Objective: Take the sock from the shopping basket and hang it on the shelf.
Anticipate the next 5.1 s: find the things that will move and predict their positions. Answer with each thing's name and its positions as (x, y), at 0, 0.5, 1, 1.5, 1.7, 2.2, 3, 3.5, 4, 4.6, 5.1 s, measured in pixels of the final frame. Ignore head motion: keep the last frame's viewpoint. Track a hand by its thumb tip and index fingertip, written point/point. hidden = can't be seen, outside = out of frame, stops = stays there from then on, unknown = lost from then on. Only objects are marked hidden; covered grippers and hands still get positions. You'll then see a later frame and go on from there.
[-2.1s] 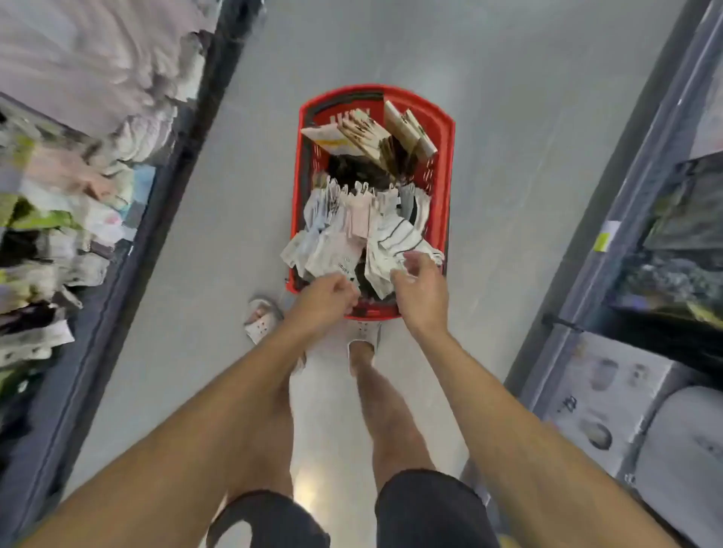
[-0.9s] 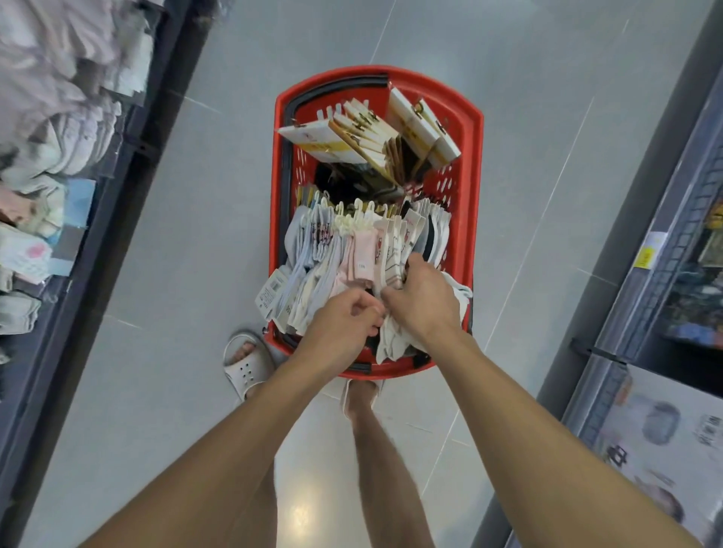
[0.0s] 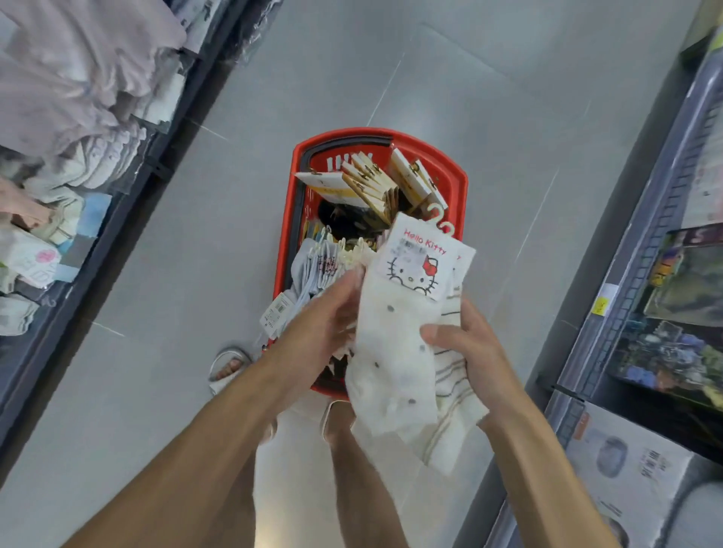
white dotted Hello Kitty socks: (401, 328) outside outside outside outside outside outside outside outside hidden hidden
white striped Hello Kitty socks: (454, 384) (73, 247) outside hidden hidden hidden hidden hidden hidden hidden hidden
left hand: (362, 271)/(390, 281) outside/(16, 133) outside outside outside outside outside outside outside outside outside
right hand: (415, 336)/(411, 282) outside outside outside outside outside outside outside outside (33, 193)/outside outside

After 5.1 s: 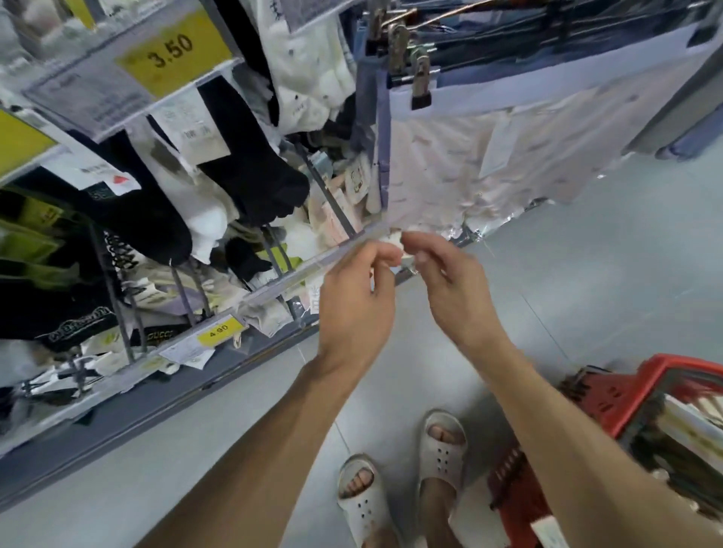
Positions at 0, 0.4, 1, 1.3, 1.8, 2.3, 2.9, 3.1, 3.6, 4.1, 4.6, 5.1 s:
white striped Hello Kitty socks: hidden hidden hidden (385, 179) (404, 210) (346, 208) (331, 74) (328, 71) (329, 75) (332, 70) (370, 78) hidden
left hand: (381, 261)/(403, 254) (365, 207)/(369, 209) (373, 199)/(365, 194) (377, 199)/(369, 198) (372, 156)/(397, 148) (342, 153)/(355, 124) (300, 25)/outside (293, 14)/outside (301, 17)/outside outside (450, 232)/(478, 186) outside/(686, 531)
right hand: (420, 253)/(401, 237) (346, 163)/(339, 151) (352, 136)/(345, 132) (394, 161)/(378, 160) (406, 191)/(388, 189) (361, 164)/(363, 125) outside outside outside outside (471, 206)/(463, 167) outside

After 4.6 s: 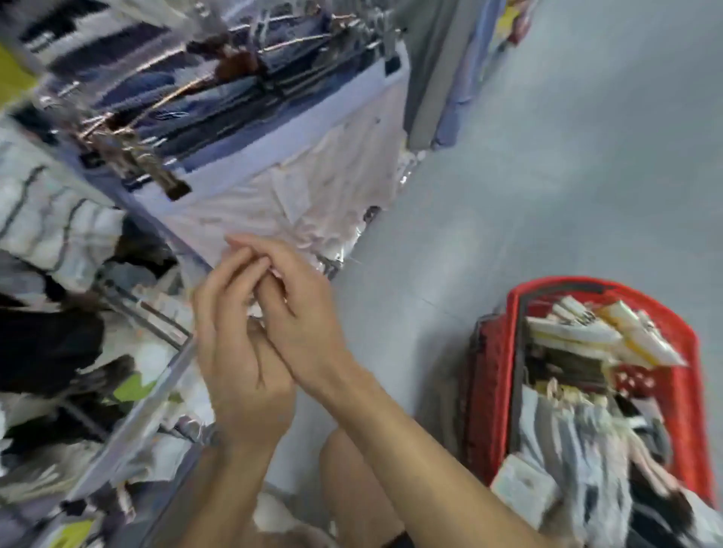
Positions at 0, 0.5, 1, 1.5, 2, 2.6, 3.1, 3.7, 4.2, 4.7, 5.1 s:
pink Kunao socks: hidden (700, 461) (667, 502) (707, 469) hidden hidden hidden hidden hidden hidden hidden
left hand: (253, 313)/(257, 259) (585, 474)/(578, 440) (638, 461)/(557, 424) (682, 485)/(610, 422) unknown
right hand: (266, 275)/(241, 242) (645, 493)/(649, 446) (618, 465)/(608, 443) (668, 489)/(673, 439) unknown

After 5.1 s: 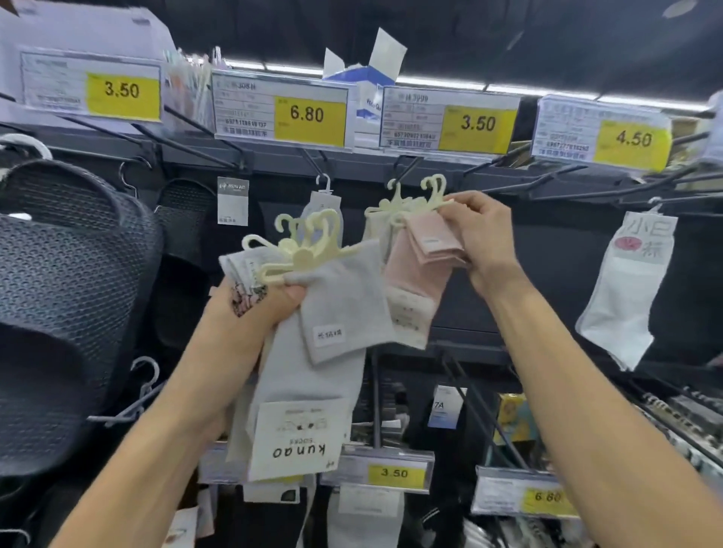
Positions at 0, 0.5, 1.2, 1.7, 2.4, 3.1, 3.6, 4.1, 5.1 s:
pink Kunao socks: (420, 271) (394, 232) (398, 205) (398, 205) hidden hidden hidden hidden hidden
plain light grey Kunao socks: (316, 356) (348, 358) (362, 354) (366, 330) (393, 235) (412, 209) (412, 209) (412, 209) hidden
grey cartoon Kunao socks: hidden hidden (312, 279) (303, 272) (327, 345) (346, 347) (348, 341) (361, 346) (406, 239)
grey cartoon Kunao socks: hidden hidden hidden hidden (257, 400) (281, 401) (284, 402) (302, 376) (336, 344)
left hand: (299, 291)/(306, 270) (339, 292)/(344, 272) (353, 296)/(345, 259) (329, 276)/(342, 266) (300, 281)/(304, 270) (327, 286)/(322, 267) (338, 291)/(329, 270) (286, 252)/(337, 258) (327, 291)/(338, 276)
right hand: (438, 211)/(436, 206) (409, 205)/(399, 196) (383, 254)/(379, 222) (421, 233)/(432, 218) (405, 181)/(403, 179) (396, 224)/(384, 210) (359, 248)/(356, 199) (346, 253)/(337, 231) (412, 181)/(411, 172)

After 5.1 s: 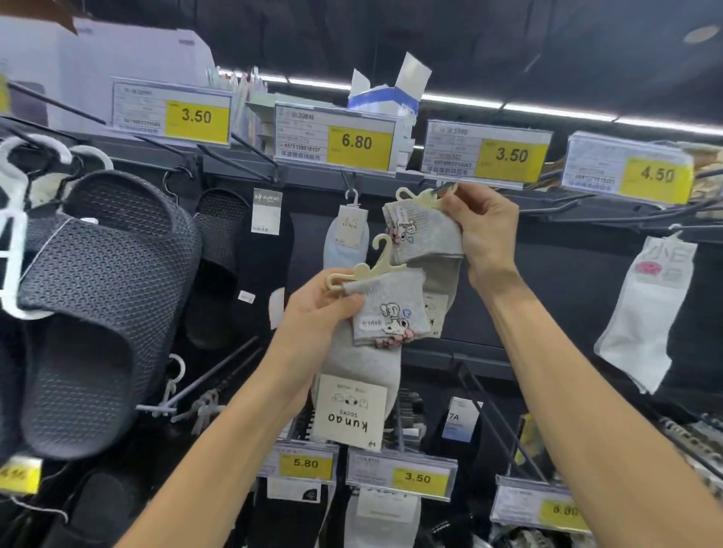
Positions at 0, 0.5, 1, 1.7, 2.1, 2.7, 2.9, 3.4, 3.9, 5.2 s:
grey cartoon Kunao socks: (429, 254) (419, 278) stops
grey cartoon Kunao socks: (367, 350) (369, 353) (433, 282) (429, 291) stops
left hand: (359, 300)/(371, 287) (361, 293)/(379, 284) (396, 386)/(399, 357) (560, 494)/(570, 477) outside unknown
right hand: (439, 200)/(439, 192) (433, 240)/(427, 216) (467, 217)/(471, 190) (581, 476)/(571, 425) unknown

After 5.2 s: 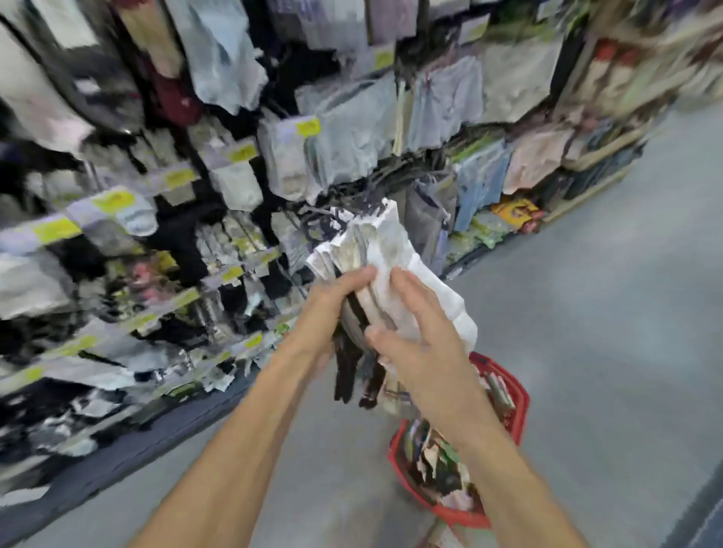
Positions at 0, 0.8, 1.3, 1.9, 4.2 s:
bunch of black, grey and white socks: (378, 305) outside outside outside outside

